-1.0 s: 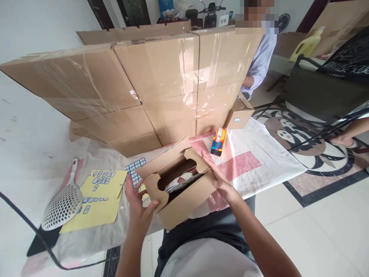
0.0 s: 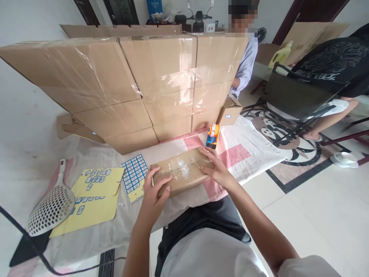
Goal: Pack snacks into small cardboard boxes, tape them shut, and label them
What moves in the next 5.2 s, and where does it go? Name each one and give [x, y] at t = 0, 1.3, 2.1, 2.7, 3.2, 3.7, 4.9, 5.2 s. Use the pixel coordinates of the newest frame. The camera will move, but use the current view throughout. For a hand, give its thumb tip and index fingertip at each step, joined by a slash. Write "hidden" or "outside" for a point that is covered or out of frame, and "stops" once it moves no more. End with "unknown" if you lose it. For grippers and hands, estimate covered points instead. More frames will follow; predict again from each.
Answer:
sheet of blue-bordered labels: [136, 177] [136, 177] [136, 177] [136, 177] [136, 177] [136, 177] [146, 222] [143, 236]
left hand: [165, 185]/[170, 177] [165, 185]/[169, 175] [190, 185]/[191, 172] [188, 185]/[194, 171] [157, 189]/[156, 178] [117, 192]/[93, 193] [150, 259]/[163, 236] [161, 256]/[154, 246]
right hand: [201, 168]/[198, 151] [201, 149]/[198, 143] [193, 172]/[191, 159] [195, 163]/[192, 158] [232, 172]/[227, 163] [215, 201]/[209, 200] [153, 232]/[157, 239] [158, 250]/[162, 259]

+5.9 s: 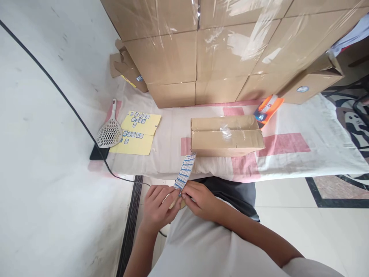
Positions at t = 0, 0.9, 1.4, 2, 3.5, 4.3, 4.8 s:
small cardboard box: [226, 135] [226, 135] [226, 135] [226, 135] [235, 139] [216, 136] [217, 135]
orange and blue tape dispenser: [268, 110] [268, 110] [268, 110] [268, 110] [268, 110] [268, 110] [306, 124]
sheet of blue-bordered labels: [184, 178] [173, 179] [157, 148] [168, 129] hidden hidden hidden
small label sticker: hidden [170, 188] [139, 182] [190, 181] [247, 143] [240, 147] hidden
left hand: [177, 194]/[180, 192] [164, 186]/[167, 190] [134, 186]/[138, 181] [188, 183]/[190, 177] [208, 153]/[214, 139] [205, 148]/[201, 142] [268, 194]/[282, 181]
right hand: [183, 195]/[183, 201] [182, 195]/[182, 200] [170, 154]/[173, 156] [197, 184]/[194, 186] [255, 140]/[254, 141] [277, 119]/[275, 119] [305, 130]/[306, 140]

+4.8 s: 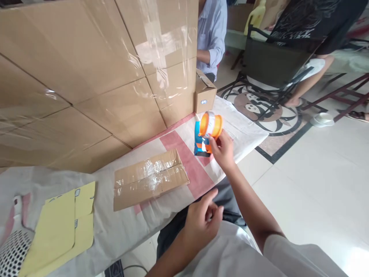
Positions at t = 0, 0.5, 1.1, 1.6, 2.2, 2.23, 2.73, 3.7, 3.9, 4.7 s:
orange and blue tape dispenser: [208, 133] [223, 157] [172, 145] [120, 144] [142, 136] [142, 136] [147, 142] [166, 134] [170, 133] [182, 141]
left hand: [213, 209]/[214, 192] [224, 183]/[224, 180] [180, 200]/[181, 201] [151, 185]/[143, 185] [151, 179]/[151, 177] [151, 178]/[152, 175] [150, 178]/[153, 167] [150, 178]/[157, 166] [149, 184]/[157, 173] [153, 196]/[153, 186]
right hand: [210, 137]/[215, 144] [226, 170]/[229, 178] [178, 139]/[181, 146] [121, 137]/[141, 138] [142, 131]/[156, 135] [142, 131]/[157, 135] [147, 136]/[151, 140] unknown

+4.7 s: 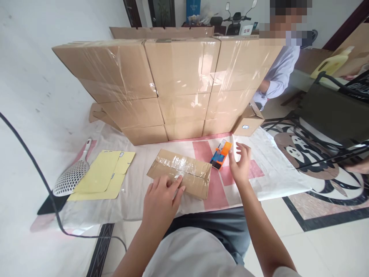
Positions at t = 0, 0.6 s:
left hand: [180, 185]/[181, 177] [172, 192]/[179, 184]
right hand: [228, 151]/[232, 144] [206, 170]/[200, 155]

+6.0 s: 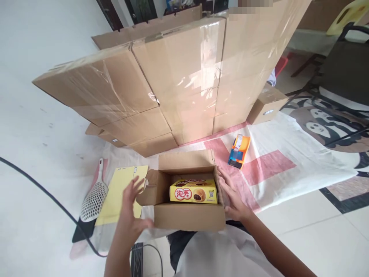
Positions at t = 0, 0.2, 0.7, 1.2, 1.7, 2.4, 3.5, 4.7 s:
small cardboard box: [184, 192] [187, 195] [191, 201] [188, 185] [187, 184] [183, 180] stops
orange and blue tape dispenser: [239, 151] [239, 151] [239, 151] [239, 151] [239, 151] [252, 177] [260, 138] [236, 150]
left hand: [156, 220]/[139, 182] [167, 252]/[135, 201] [181, 233]/[183, 210] [172, 189]/[159, 175] [167, 190]/[165, 178] [247, 194]/[245, 197] [229, 196]/[227, 203] [194, 195]/[183, 178]
right hand: [224, 203]/[212, 181] [218, 185]/[212, 180] [214, 181]/[207, 165] [213, 188]/[214, 160] [255, 154]/[257, 149] [256, 188]/[254, 187] [274, 128]/[269, 137] [185, 173]/[190, 178]

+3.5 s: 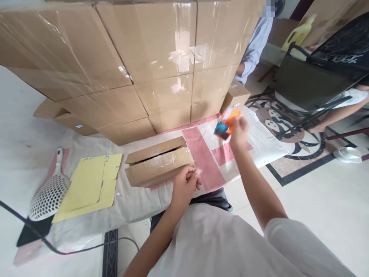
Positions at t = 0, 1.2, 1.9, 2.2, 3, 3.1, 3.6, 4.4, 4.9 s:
small cardboard box: [160, 162] [160, 162] [160, 162] [163, 161] [175, 167] [176, 168] [171, 166] [172, 158] [172, 154]
orange and blue tape dispenser: [227, 123] [210, 135] stops
sheet of blue-bordered labels: hidden hidden hidden hidden hidden hidden hidden [58, 190] [108, 197]
left hand: [200, 172]/[199, 178] [168, 169]/[159, 159] [165, 166]/[154, 155] [168, 176]/[169, 164] [165, 185]/[167, 173] [165, 187]/[165, 173] [170, 200]/[171, 185] [66, 215]/[60, 209] [97, 223]/[102, 217]
right hand: [237, 115]/[234, 123] [160, 149]/[164, 154] [161, 148]/[162, 150] [164, 146]/[165, 135] [193, 192]/[203, 156] [189, 195]/[203, 159] [179, 192]/[191, 167] [182, 185]/[195, 164] [119, 204]/[122, 182]

